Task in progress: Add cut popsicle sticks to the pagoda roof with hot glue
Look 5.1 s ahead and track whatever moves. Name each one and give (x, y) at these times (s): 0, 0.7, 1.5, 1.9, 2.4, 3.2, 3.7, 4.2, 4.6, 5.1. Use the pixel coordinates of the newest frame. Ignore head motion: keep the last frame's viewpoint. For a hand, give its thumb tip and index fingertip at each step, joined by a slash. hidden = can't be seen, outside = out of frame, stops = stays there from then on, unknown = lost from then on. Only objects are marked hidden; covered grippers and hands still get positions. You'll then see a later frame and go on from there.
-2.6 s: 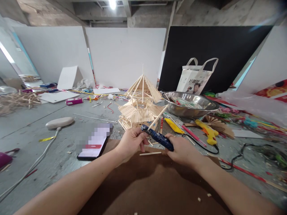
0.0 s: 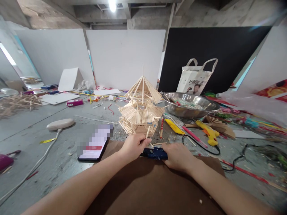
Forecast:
blue cutting pliers: (157, 153) (161, 141) stops
thin wooden stick: (148, 132) (143, 120) (137, 97) (142, 93) stops
left hand: (150, 138)/(141, 146) (144, 129)/(145, 135) (141, 106)/(142, 109) (143, 101)/(143, 106) (142, 99)/(144, 102) (141, 99)/(144, 102) (142, 99)/(145, 102) stops
right hand: (165, 155)/(163, 151) (164, 148)/(166, 135) (163, 148)/(165, 133) (163, 147)/(165, 133) (163, 146)/(164, 132) (163, 146)/(164, 133) (163, 146)/(164, 132) (163, 146)/(164, 133) (163, 146)/(164, 132) (165, 142)/(164, 131)

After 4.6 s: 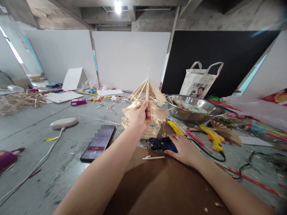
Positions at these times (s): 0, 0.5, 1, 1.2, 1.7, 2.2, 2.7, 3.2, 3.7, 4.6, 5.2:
yellow hot glue gun: (214, 136) (214, 136) (214, 136) (214, 136) (211, 133) (215, 128) (208, 103) (177, 93) (165, 97) stops
thin wooden stick: (147, 94) (147, 94) (147, 95) (146, 95) (144, 95) (143, 95) (141, 95) (136, 98) (135, 97) (137, 96) (138, 95)
left hand: (147, 100)/(149, 105) (148, 100)/(148, 105) (147, 104)/(148, 108) (146, 103)/(147, 108) (145, 103)/(146, 108) (145, 102)/(146, 107) (144, 103)/(146, 107) (139, 107)/(145, 110) (140, 105)/(144, 110) stops
right hand: (166, 150)/(168, 136) (169, 146)/(167, 134) (184, 132)/(182, 134) (184, 133)/(183, 135) (207, 135)/(213, 140) (219, 132)/(222, 133) (207, 111)/(208, 114) (172, 105)/(171, 107) (160, 107)/(167, 113) (161, 108)/(169, 113) (161, 107)/(171, 115)

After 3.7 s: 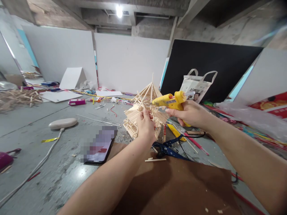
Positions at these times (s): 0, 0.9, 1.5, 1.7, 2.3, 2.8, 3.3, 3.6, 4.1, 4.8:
yellow hot glue gun: (172, 102) (172, 101) (172, 102) (173, 100) (173, 99) (174, 91) (172, 91) (173, 90) (172, 91) (172, 87)
thin wooden stick: (141, 100) (143, 100) (144, 99) (146, 99) (147, 98) (147, 98) (147, 98) (147, 98) (147, 98) (150, 97)
right hand: (166, 111)/(172, 117) (167, 112)/(174, 117) (167, 111)/(176, 118) (166, 110)/(175, 117) (169, 110)/(177, 115) (168, 102)/(174, 106) (166, 102)/(175, 108) (167, 100)/(173, 105) (167, 103)/(175, 108) (165, 97)/(172, 102)

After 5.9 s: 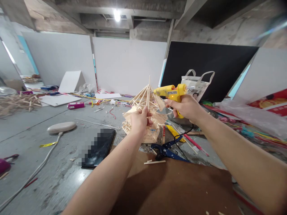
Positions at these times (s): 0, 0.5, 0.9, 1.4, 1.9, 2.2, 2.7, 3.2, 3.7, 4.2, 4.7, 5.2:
yellow hot glue gun: (173, 93) (170, 93) (170, 93) (170, 93) (170, 93) (170, 93) (171, 96) (170, 94) (170, 92) (170, 90) (173, 94) (172, 100)
right hand: (166, 101)/(166, 103) (163, 100)/(163, 103) (163, 101)/(163, 103) (163, 100)/(163, 104) (163, 101)/(162, 102) (163, 101)/(163, 104) (164, 103)/(164, 109) (163, 102)/(164, 107) (162, 100)/(164, 105) (162, 98)/(164, 102) (166, 102)/(165, 103) (166, 108)/(167, 114)

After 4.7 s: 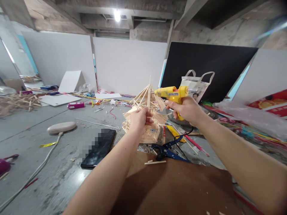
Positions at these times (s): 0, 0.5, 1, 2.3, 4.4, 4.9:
yellow hot glue gun: (174, 95) (173, 101) (192, 115) (193, 141) stops
thin wooden stick: (155, 162) (155, 162) (155, 162) hidden (150, 100) (150, 99)
left hand: (149, 108)/(150, 111) (149, 110)/(150, 110) (156, 118)/(157, 118) (153, 161)/(152, 159) (148, 108)/(149, 110) (148, 108)/(149, 109)
right hand: (167, 102)/(166, 104) (167, 108)/(168, 115) (182, 122)/(180, 124) (184, 146)/(182, 142) (182, 146)/(180, 140) (181, 146)/(179, 139)

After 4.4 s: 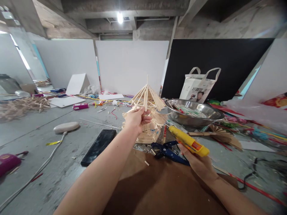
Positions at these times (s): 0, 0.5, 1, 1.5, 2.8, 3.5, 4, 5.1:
yellow hot glue gun: (190, 142) (190, 142) (189, 141) hidden (183, 112) (162, 102) (161, 101) (161, 99)

